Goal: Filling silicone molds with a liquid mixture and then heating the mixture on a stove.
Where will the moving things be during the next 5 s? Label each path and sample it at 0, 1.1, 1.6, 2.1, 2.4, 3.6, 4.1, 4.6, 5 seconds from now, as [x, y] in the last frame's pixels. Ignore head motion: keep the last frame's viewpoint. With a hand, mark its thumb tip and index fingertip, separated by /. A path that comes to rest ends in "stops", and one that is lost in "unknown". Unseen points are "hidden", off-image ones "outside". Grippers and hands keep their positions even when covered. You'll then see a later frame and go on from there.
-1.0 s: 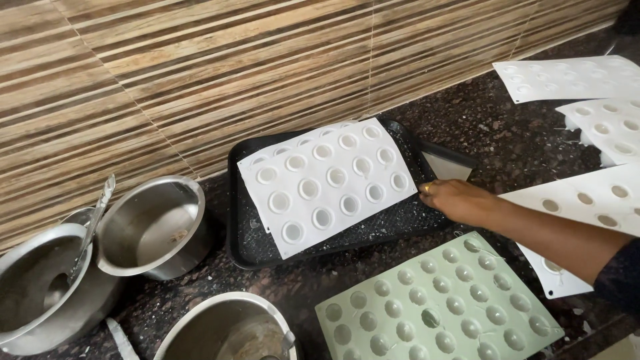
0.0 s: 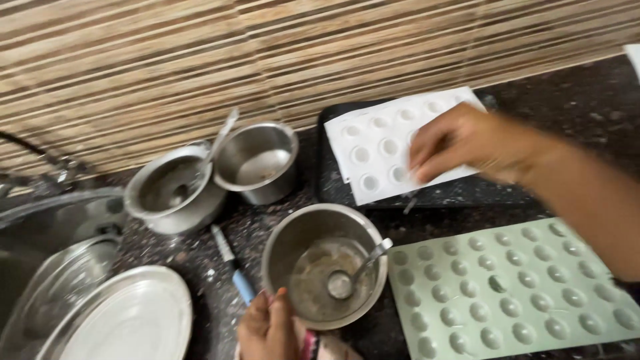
steel pot with flat rim: [325, 266] hidden hidden [272, 272] [279, 266] [251, 359] outside outside outside
pink patterned cloth: [325, 347] hidden hidden hidden [299, 342] outside outside outside outside
right hand: [425, 177]/[420, 168] [528, 174]/[504, 174] [530, 177]/[506, 170] [521, 188]/[510, 185] [522, 178]/[520, 176] [297, 300]/[268, 286] [359, 331]/[351, 328] outside outside

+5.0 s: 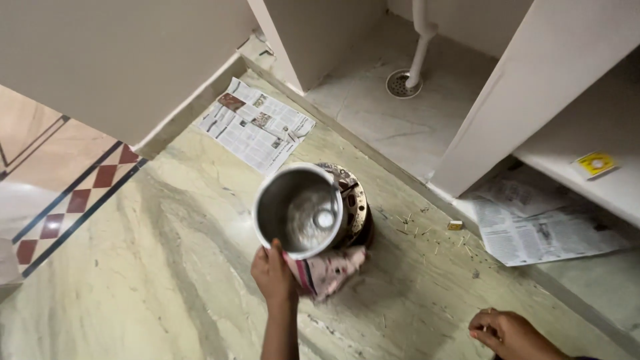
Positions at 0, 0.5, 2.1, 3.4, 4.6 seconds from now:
steel pot with flat rim: [300, 211] [291, 145] [276, 135] stops
pink patterned cloth: [325, 272] [307, 229] [300, 297] [311, 278] [311, 278]
yellow matchbox: [595, 165] [595, 165] [597, 130] [387, 271] [353, 242]
left hand: [276, 242]/[282, 249] [252, 178]/[256, 189] [317, 293]/[339, 300] [364, 241]/[387, 224] [387, 250]/[349, 221]
right hand: [473, 336]/[473, 331] [467, 279]/[468, 276] [564, 157]/[582, 131] [387, 248]/[386, 249] [389, 212]/[385, 207]

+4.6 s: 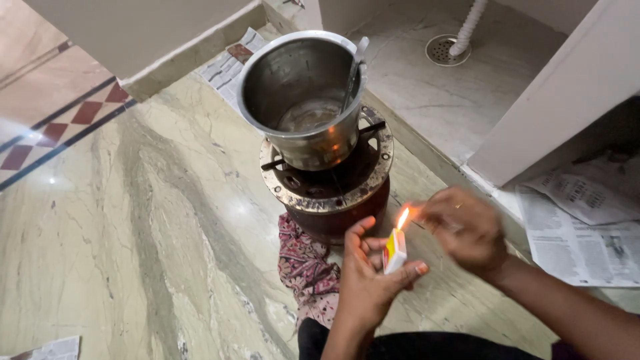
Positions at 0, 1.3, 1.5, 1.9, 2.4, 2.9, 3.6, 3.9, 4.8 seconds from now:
matchstick: [410, 217] [364, 167] [366, 167] [366, 165] [370, 166] [443, 195] [464, 222] [460, 228] hidden
left hand: [419, 265]/[373, 221] [348, 198]/[335, 194] [350, 199]/[334, 195] [349, 202]/[329, 195] [353, 199]/[344, 195] [351, 202]/[341, 196] [351, 203]/[341, 195] [350, 202]/[340, 195] [351, 208]/[336, 202]
right hand: [428, 220]/[425, 213] [371, 171]/[380, 165] [372, 171]/[380, 166] [374, 170]/[379, 164] [378, 169]/[383, 163] [461, 204]/[459, 204] [484, 225]/[477, 222] [479, 230]/[472, 231] [468, 277]/[475, 279]

